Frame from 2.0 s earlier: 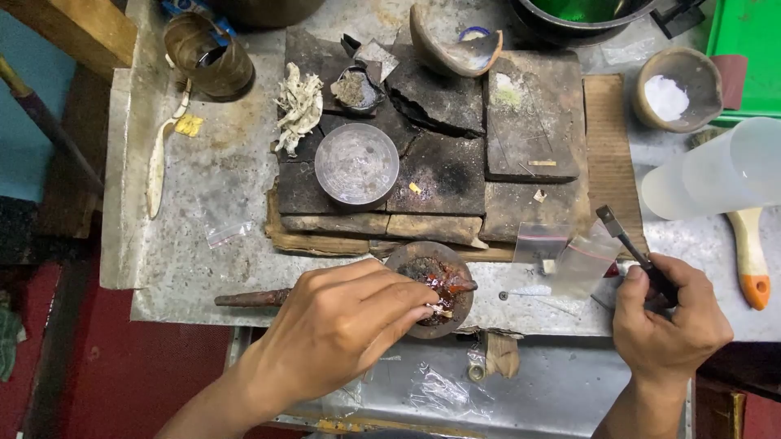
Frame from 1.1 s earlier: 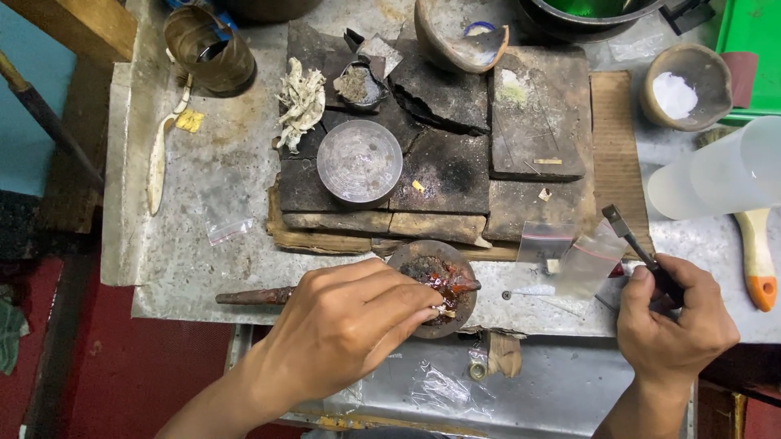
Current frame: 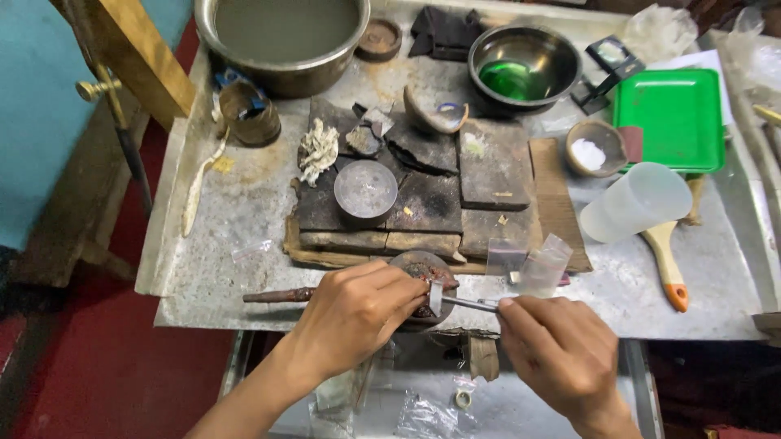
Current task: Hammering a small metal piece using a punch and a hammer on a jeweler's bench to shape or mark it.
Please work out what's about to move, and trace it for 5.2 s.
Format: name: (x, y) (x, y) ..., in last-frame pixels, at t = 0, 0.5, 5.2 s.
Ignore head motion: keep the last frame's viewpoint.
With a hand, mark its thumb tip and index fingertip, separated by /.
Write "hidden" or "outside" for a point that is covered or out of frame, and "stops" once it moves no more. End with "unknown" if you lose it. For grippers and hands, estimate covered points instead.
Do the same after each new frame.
small black-handled hammer: (473, 304) (497, 290) (571, 302)
thin steel punch: (426, 290) (427, 295) (368, 176)
left hand: (420, 300)/(423, 289) (421, 299)/(421, 291) (369, 181)/(374, 171)
right hand: (510, 315)/(507, 309) (518, 303)/(524, 293) (580, 315)/(594, 302)

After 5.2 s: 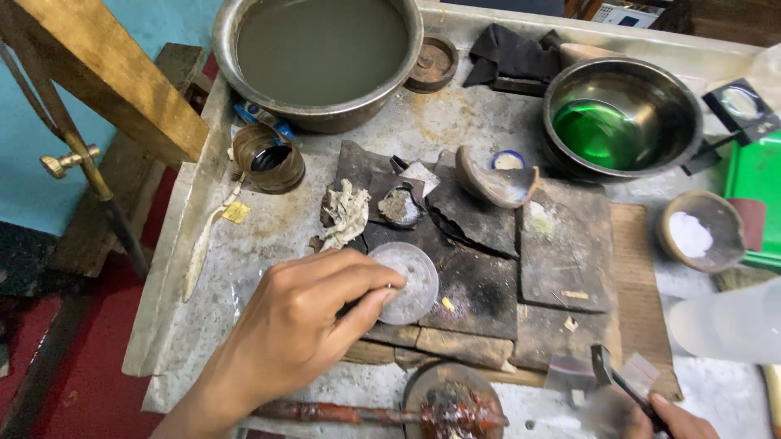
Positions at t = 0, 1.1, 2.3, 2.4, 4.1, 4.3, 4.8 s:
small black-handled hammer: (627, 389) (616, 389) outside outside (650, 379) stops
thin steel punch: (393, 287) outside outside outside hidden hidden (362, 416)
left hand: (393, 295)/(401, 278) outside outside outside unknown
right hand: (637, 409)/(657, 397) (635, 400)/(645, 399) outside outside (661, 388)/(677, 389) (660, 390)/(675, 389) (655, 384)/(669, 384)

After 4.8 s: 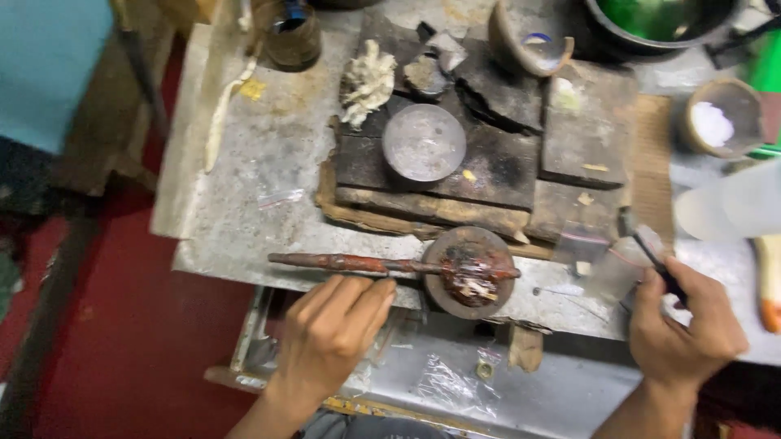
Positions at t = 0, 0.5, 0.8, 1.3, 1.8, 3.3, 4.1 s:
small black-handled hammer: (653, 259) (705, 275) (723, 294) (700, 293) stops
thin steel punch: (387, 271) (373, 266) (365, 264) (352, 259) stops
thin steel punch: (625, 309) (625, 309) (625, 309) (623, 314) (621, 321) (516, 340) (527, 285)
short steel punch: hidden hidden hidden hidden hidden (425, 369) (291, 331)
left hand: (389, 288)/(386, 284) (386, 294)/(385, 279) (388, 313)/(394, 293) (411, 336)/(421, 316) (429, 359)/(435, 343) (441, 374)/(446, 354) (323, 323)/(320, 319)
right hand: (656, 264)/(670, 262) (701, 283)/(719, 279) (726, 307)/(742, 301) (599, 323)/(634, 303) (635, 345)/(629, 335) (528, 337)/(528, 329) (524, 311)/(527, 296)

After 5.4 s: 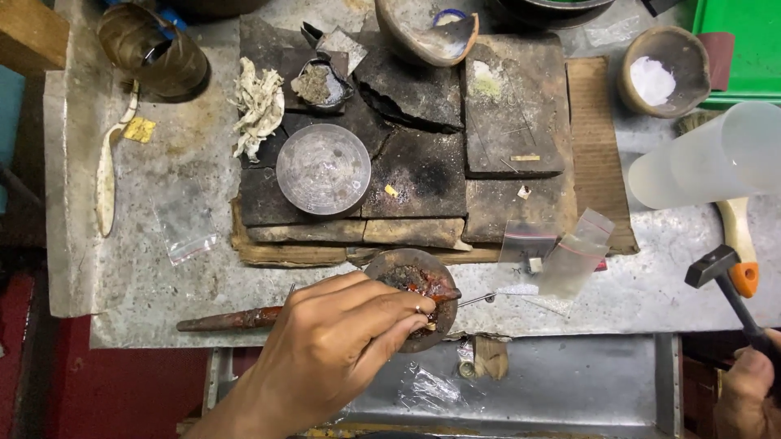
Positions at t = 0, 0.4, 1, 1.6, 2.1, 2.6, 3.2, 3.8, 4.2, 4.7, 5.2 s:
small black-handled hammer: hidden (722, 308) (699, 328) (693, 332) (549, 368) (511, 369) (522, 378) (507, 364) (557, 367) (568, 361) (578, 356)
short steel punch: (420, 310) (420, 311) (421, 311) (425, 315) (431, 325) (431, 328) (434, 330) (430, 328) (423, 319) stops

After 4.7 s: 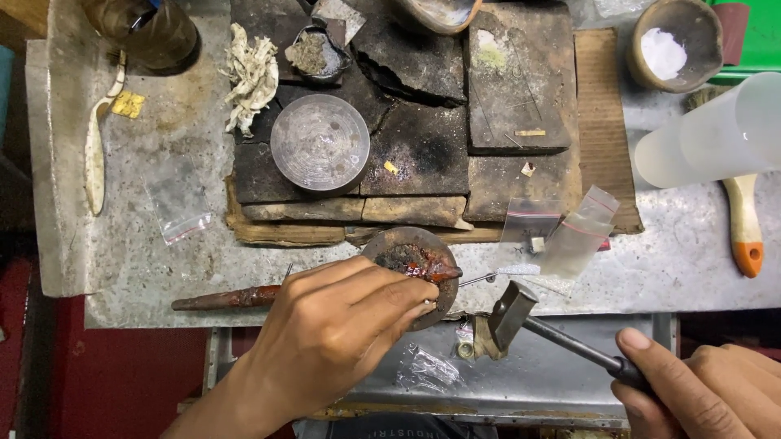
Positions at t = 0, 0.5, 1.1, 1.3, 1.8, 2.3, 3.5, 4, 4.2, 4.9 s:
small black-handled hammer: (571, 344) (581, 339) (579, 340) (585, 341) (582, 340) (581, 342) (571, 341) (545, 347) (533, 355) (515, 340)
short steel punch: (428, 301) (429, 299) (428, 300) (429, 300) (431, 302) (432, 302) (432, 304) (439, 310) stops
right hand: (629, 376)/(629, 330) (632, 373)/(636, 326) (629, 371)/(633, 319) (635, 374)/(640, 323) (634, 371)/(636, 321) (629, 374)/(635, 325) (626, 375)/(628, 328) (605, 377)/(610, 331) (593, 382)/(600, 333) (577, 373)/(578, 321)

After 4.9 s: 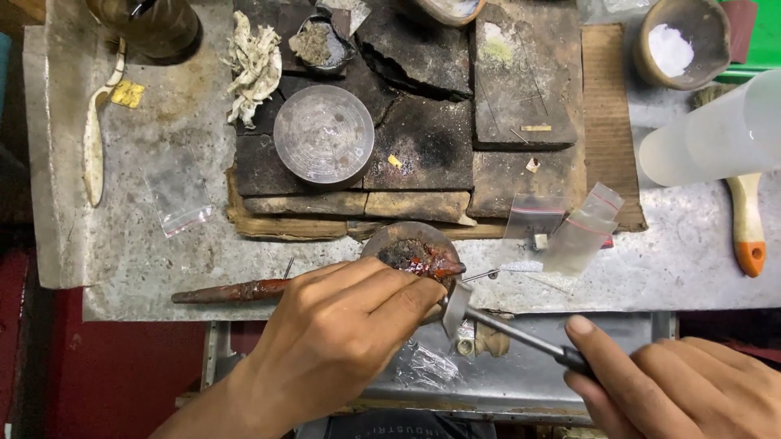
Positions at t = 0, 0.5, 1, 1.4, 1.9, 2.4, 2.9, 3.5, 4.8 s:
small black-handled hammer: (517, 335) (511, 335) (557, 335) (565, 324) (561, 326) (559, 327) (578, 337) (530, 344) (590, 315)
short steel punch: (442, 302) (440, 301) (431, 296) (435, 297) (437, 297) (438, 298) (449, 294) (442, 304) (424, 298)
left hand: (422, 285)/(434, 288) (428, 289)/(435, 290) (424, 294)/(430, 286) (432, 295)/(433, 288) (432, 294)/(433, 287) (433, 293)/(434, 287) (438, 290)/(437, 291) (432, 292)/(437, 287) (422, 295)/(433, 288)
right hand: (579, 369)/(582, 317) (575, 376)/(576, 322) (615, 371)/(617, 319) (619, 363)/(623, 313) (617, 364)/(621, 314) (616, 365)/(620, 315) (623, 374)/(615, 312) (596, 379)/(590, 319) (643, 351)/(646, 302)

